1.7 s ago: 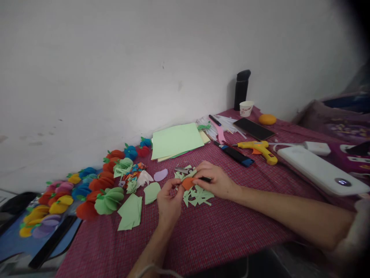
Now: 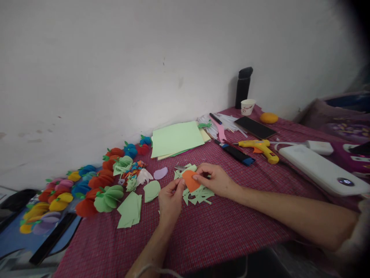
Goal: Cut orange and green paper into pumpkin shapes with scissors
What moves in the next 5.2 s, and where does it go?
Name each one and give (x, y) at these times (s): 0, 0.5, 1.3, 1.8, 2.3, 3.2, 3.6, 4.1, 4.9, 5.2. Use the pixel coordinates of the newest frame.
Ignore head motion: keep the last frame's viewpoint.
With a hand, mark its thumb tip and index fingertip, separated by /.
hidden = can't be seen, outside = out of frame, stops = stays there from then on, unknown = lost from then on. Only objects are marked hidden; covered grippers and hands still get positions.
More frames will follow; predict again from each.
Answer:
orange template with green paper stack: (191, 180) (191, 181) (190, 183) (193, 180) (191, 184) (197, 197) (187, 184) stops
left hand: (184, 182)/(187, 180) (184, 182)/(187, 179) (183, 180)/(186, 182) (192, 185)/(193, 194) (190, 183)/(191, 185) (195, 195)/(192, 198) (187, 184)/(190, 180) (191, 186)/(193, 182) (189, 185)/(192, 180) (188, 185)/(191, 180)
right hand: (195, 177)/(197, 180) (196, 178)/(198, 181) (192, 181)/(192, 167) (193, 178)/(192, 166) (192, 181)/(192, 173) (196, 191)/(202, 193) (193, 181)/(195, 185) (194, 189)/(194, 193) (193, 187)/(197, 194) (193, 178)/(202, 189)

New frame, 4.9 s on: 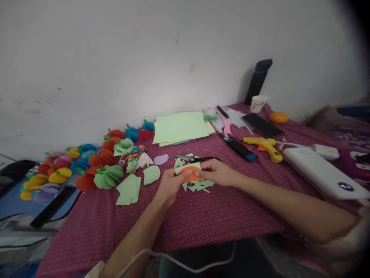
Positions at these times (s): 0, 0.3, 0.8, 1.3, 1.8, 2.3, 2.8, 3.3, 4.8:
orange template with green paper stack: (190, 172) (189, 172) (188, 171) (187, 171) (187, 172) (189, 172) (189, 172) (173, 164) (154, 161)
black-handled scissors: (195, 160) (195, 160) (195, 160) (195, 160) (195, 160) (195, 160) (195, 160) (196, 163) (193, 169)
left hand: (192, 172)/(194, 168) (191, 171)/(193, 167) (188, 170)/(190, 167) (189, 169)/(190, 169) (189, 169)/(190, 168) (191, 170)/(192, 167) (195, 173)/(195, 168) (178, 162)/(178, 162) (155, 158)/(158, 156)
right hand: (195, 174)/(198, 181) (197, 165)/(204, 177) (199, 167)/(201, 161) (199, 167)/(193, 165) (199, 168)/(193, 166) (196, 169)/(196, 156) (197, 171)/(198, 160) (203, 172)/(198, 164) (194, 178)/(186, 170)

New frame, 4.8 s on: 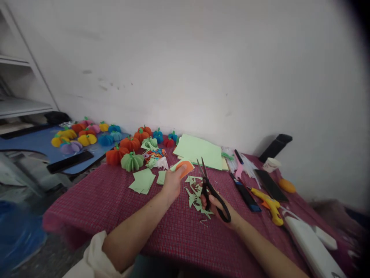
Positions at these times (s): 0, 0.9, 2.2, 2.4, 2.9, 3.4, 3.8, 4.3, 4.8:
left hand: (187, 165)/(187, 165) (191, 170)/(193, 172) (193, 171)/(193, 172) stops

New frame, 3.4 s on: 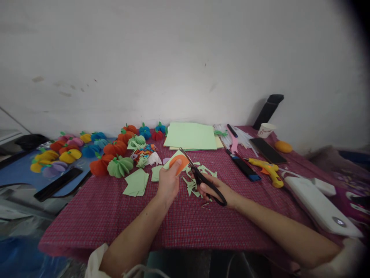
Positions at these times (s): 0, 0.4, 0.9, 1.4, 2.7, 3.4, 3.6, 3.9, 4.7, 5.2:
orange template with green paper stack: (177, 162) (177, 162) (177, 161) (177, 162) (183, 167) (183, 169) (183, 169) (183, 170) (184, 173) (186, 176)
black-handled scissors: (201, 178) (201, 178) (203, 178) (205, 177) (209, 177) (211, 178) (212, 178) (214, 179) (216, 180) (216, 182)
left hand: (182, 160)/(182, 161) (181, 160)/(182, 161) (182, 160)/(182, 161) (182, 161)/(182, 161) (188, 166)/(188, 164) (188, 167)/(189, 165) (188, 168)/(188, 167) (189, 170)/(189, 169) (189, 172)/(190, 171) (191, 176)/(192, 174)
right hand: (201, 185)/(193, 180) (201, 185)/(193, 180) (202, 185)/(194, 180) (204, 186)/(196, 179) (211, 186)/(200, 181) (212, 187)/(202, 181) (214, 188)/(206, 185) (216, 188)/(208, 186) (219, 191)/(207, 185) (220, 194)/(208, 189)

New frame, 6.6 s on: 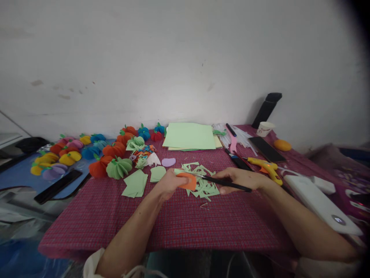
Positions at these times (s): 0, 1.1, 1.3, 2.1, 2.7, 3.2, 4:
orange template with green paper stack: (186, 180) (188, 184) (189, 184) (187, 177) (188, 169) (183, 167) (168, 161)
black-handled scissors: (218, 181) (206, 169) (199, 171) (196, 166) (204, 159) (205, 158) (207, 177)
left hand: (191, 182)/(195, 178) (192, 187)/(194, 186) (193, 188)/(192, 188) unknown
right hand: (222, 194)/(210, 188) (203, 184)/(202, 171) (198, 186)/(196, 172) (194, 180)/(192, 166) (194, 171)/(199, 159) (198, 168)/(199, 158) (209, 188)/(202, 185)

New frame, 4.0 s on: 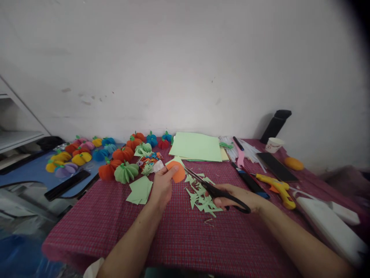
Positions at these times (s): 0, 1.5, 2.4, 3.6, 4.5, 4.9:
orange template with green paper stack: (176, 170) (184, 176) (184, 176) (185, 177) stops
black-handled scissors: (214, 191) (204, 190) (204, 189) (212, 189) (217, 189) (217, 189)
left hand: (179, 167)/(179, 164) (186, 172)/(185, 170) (186, 171)/(185, 170) (188, 173)/(188, 172) (189, 174)/(190, 174) (190, 176)/(190, 175)
right hand: (216, 202)/(208, 199) (201, 199)/(197, 193) (202, 198)/(196, 193) (210, 199)/(204, 195) (216, 200)/(209, 195) (219, 201)/(209, 194)

